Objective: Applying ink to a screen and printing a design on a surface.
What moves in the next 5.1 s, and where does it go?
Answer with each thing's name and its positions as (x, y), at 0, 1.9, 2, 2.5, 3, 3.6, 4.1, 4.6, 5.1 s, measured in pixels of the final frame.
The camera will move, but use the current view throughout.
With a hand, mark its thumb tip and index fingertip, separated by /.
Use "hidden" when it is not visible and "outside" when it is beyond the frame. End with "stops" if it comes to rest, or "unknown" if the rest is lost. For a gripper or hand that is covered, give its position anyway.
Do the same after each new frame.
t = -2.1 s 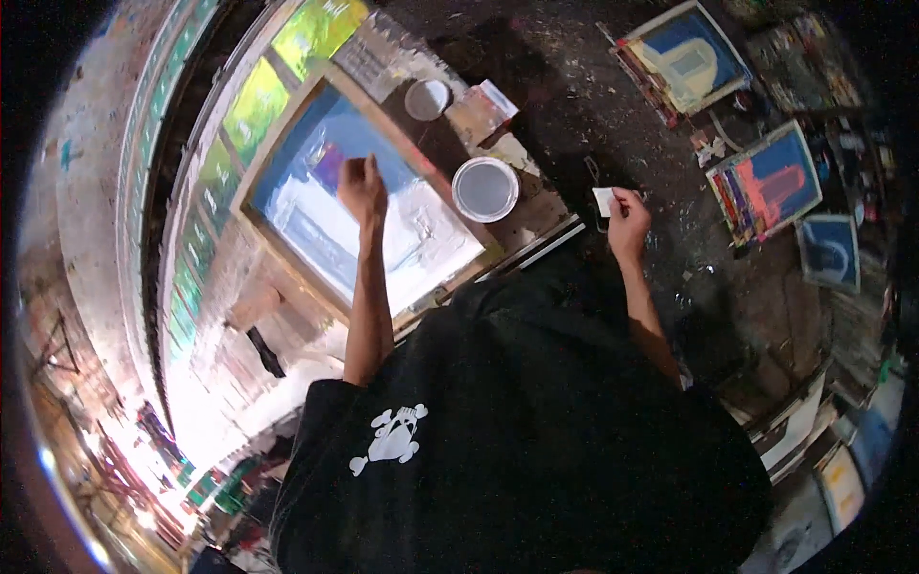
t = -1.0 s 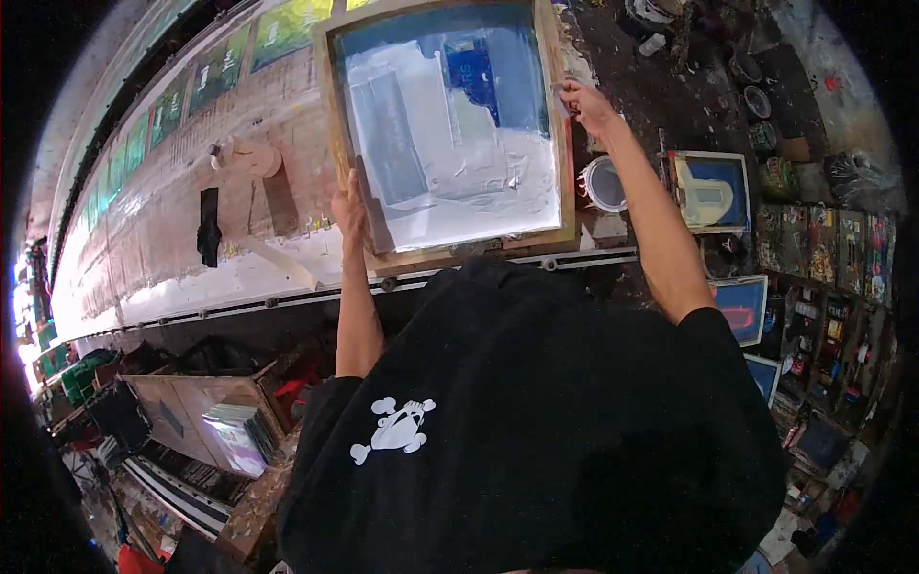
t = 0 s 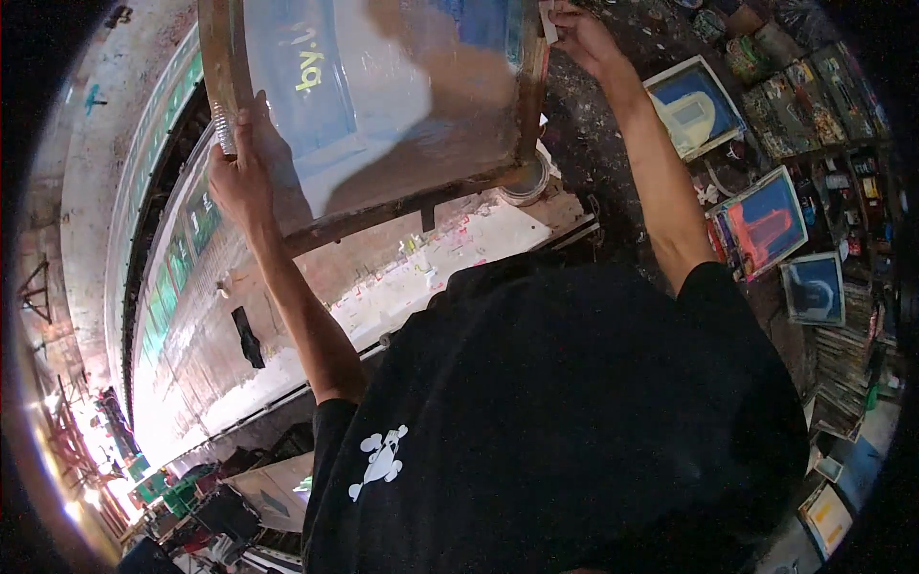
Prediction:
wooden screen printing frame: (381, 79) (415, 8) (410, 15) (403, 31) (402, 30) (399, 40) (388, 43) (396, 40) (389, 48)
small white scraper card: (547, 22) outside (378, 13) (376, 128) (317, 170) hidden hidden hidden hidden
left hand: (249, 114)/(249, 151) (254, 93)/(230, 121) (258, 91)/(231, 127) (262, 81)/(234, 123) (259, 79)/(237, 120) (251, 80)/(237, 112) (249, 68)/(232, 104) (252, 61)/(230, 98) (246, 62)/(226, 108)
right hand: (552, 15)/(543, 3) outside (405, 16)/(382, 11) (396, 130)/(379, 122) (339, 161)/(317, 156) (313, 170)/(294, 169) (315, 183)/(296, 185) (328, 172)/(315, 178) (335, 167)/(321, 174)

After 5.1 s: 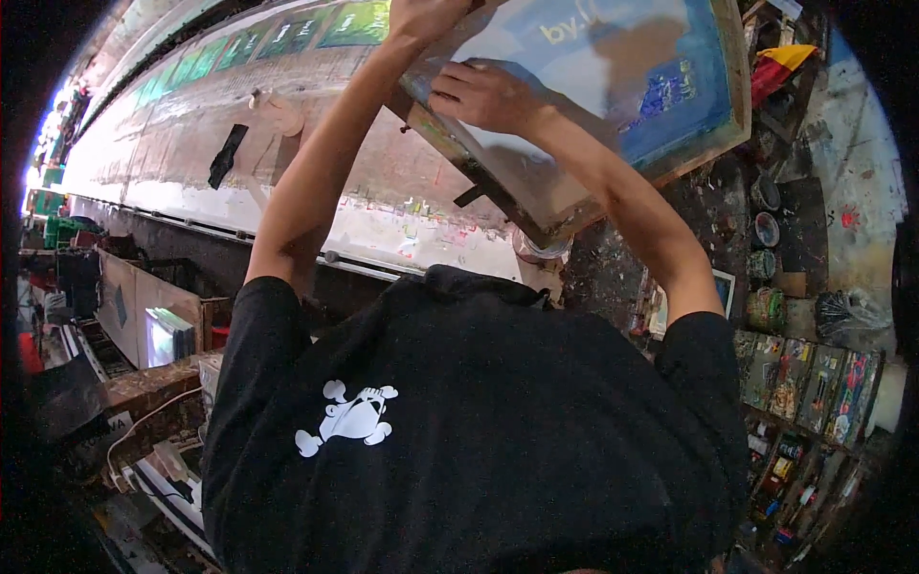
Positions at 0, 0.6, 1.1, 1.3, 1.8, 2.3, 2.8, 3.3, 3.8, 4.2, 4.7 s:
wooden screen printing frame: (582, 75) (590, 70) (580, 67) (580, 70) (586, 84) (581, 79) (592, 81) (600, 86) (606, 87) (619, 97) (619, 102)
right hand: (449, 101)/(437, 94) (439, 94)/(427, 86) (489, 146)/(475, 134) (496, 153)/(483, 142) (484, 134)/(467, 124) (521, 178)/(511, 171) (484, 132)/(466, 122) (516, 156)/(503, 150) (545, 135)/(527, 120) (542, 97)/(520, 79) (561, 165)/(544, 146)

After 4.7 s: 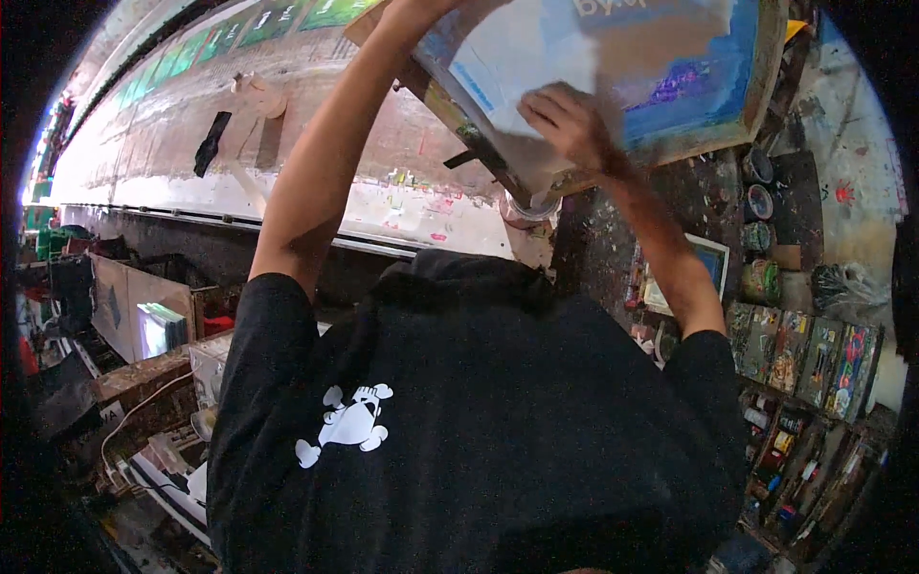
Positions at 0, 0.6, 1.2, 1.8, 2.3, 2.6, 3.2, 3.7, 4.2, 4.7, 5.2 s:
wooden screen printing frame: (597, 52) (592, 67) (585, 60) (584, 62) (582, 59) (594, 74) (595, 73) (591, 61) (592, 48) (568, 37) (564, 80)
right hand: (544, 123)/(526, 105) (492, 111)/(476, 103) (525, 154)/(514, 147) (515, 145)/(503, 136) (534, 167)/(519, 157) (523, 148)/(511, 136) (518, 169)/(516, 161) (497, 166)/(499, 160) (506, 165)/(510, 161) (495, 157)/(490, 155) (515, 170)/(510, 158)

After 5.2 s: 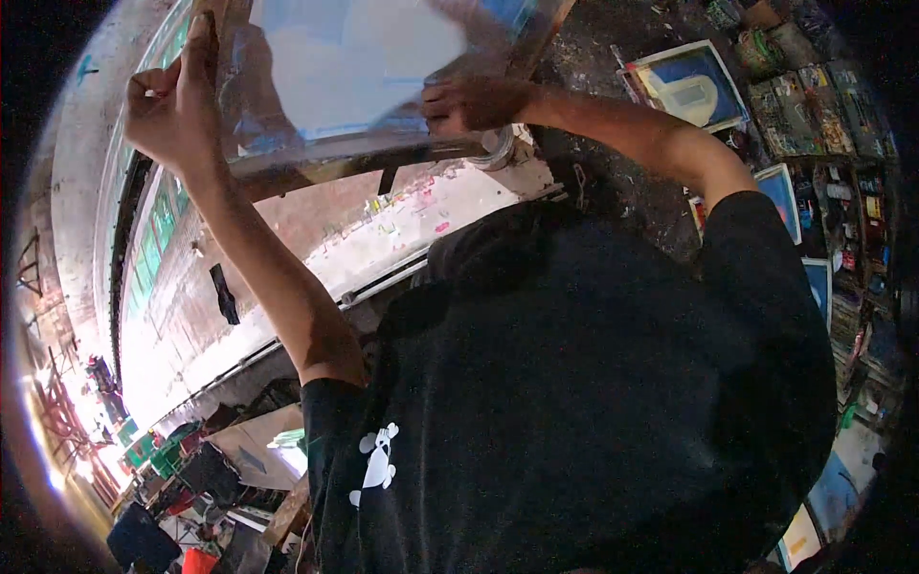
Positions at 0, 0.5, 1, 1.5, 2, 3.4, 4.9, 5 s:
wooden screen printing frame: (381, 43) (379, 46) (389, 42) (387, 50) (365, 62) (374, 33) (381, 53) (372, 54)
left hand: (195, 29)/(177, 82) (195, 34)/(178, 83) (210, 19)/(183, 78) (202, 24)/(182, 75) (207, 6)/(176, 72) outside/(182, 41) outside/(180, 36) outside/(185, 34)
right hand: (448, 129)/(435, 124) (461, 130)/(449, 129) (458, 138)/(450, 135) (465, 132)/(455, 132) (464, 130)/(455, 125) (500, 127)/(486, 120) (488, 136)/(475, 125) (493, 136)/(478, 126)

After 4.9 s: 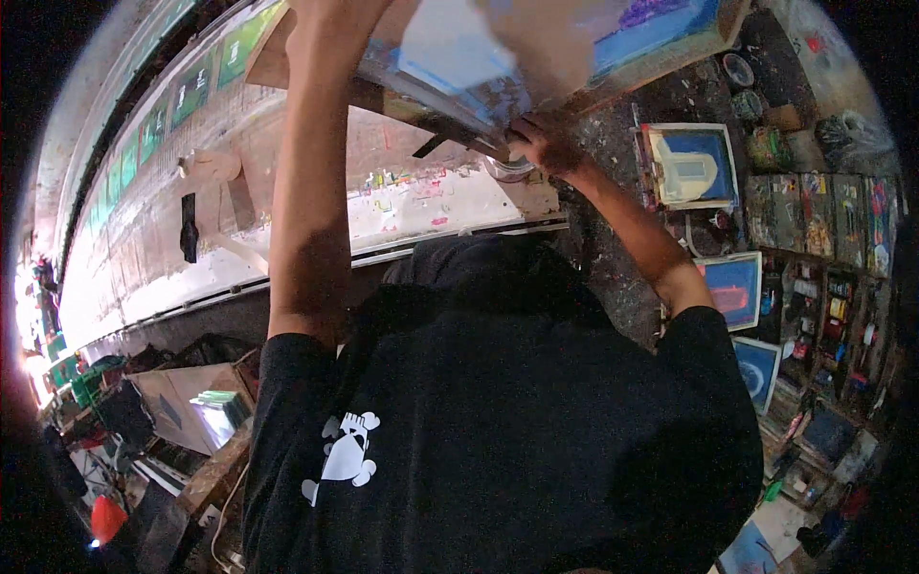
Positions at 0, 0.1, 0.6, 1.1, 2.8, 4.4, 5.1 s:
wooden screen printing frame: (520, 32) (510, 28) (502, 25) (508, 34) outside outside outside
right hand: (512, 147)/(503, 133) (517, 148)/(505, 135) (526, 146)/(516, 137) (527, 142)/(516, 132) (524, 141)/(527, 128) (509, 153)/(502, 115) (516, 151)/(515, 144)

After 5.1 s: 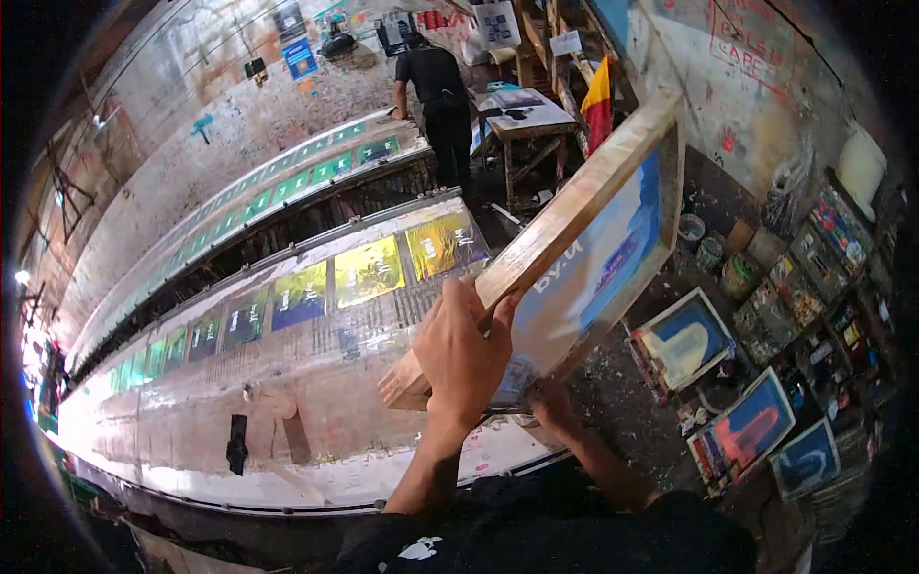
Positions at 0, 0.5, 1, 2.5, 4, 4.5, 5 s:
wooden screen printing frame: (574, 273) (569, 282) (537, 326) (577, 311) hidden hidden hidden
small white scraper card: hidden hidden hidden (534, 409) (541, 406) (549, 401) (559, 398)
left hand: (511, 301)/(479, 292) (520, 306)/(485, 304) (511, 279)/(474, 285) (487, 287)/(457, 307) unknown
right hand: (535, 401)/(534, 396) (538, 403)/(532, 395) (534, 391)/(532, 381) (538, 422)/(534, 416) (550, 414)/(542, 408) (559, 406)/(554, 402) (571, 404)/(565, 399)

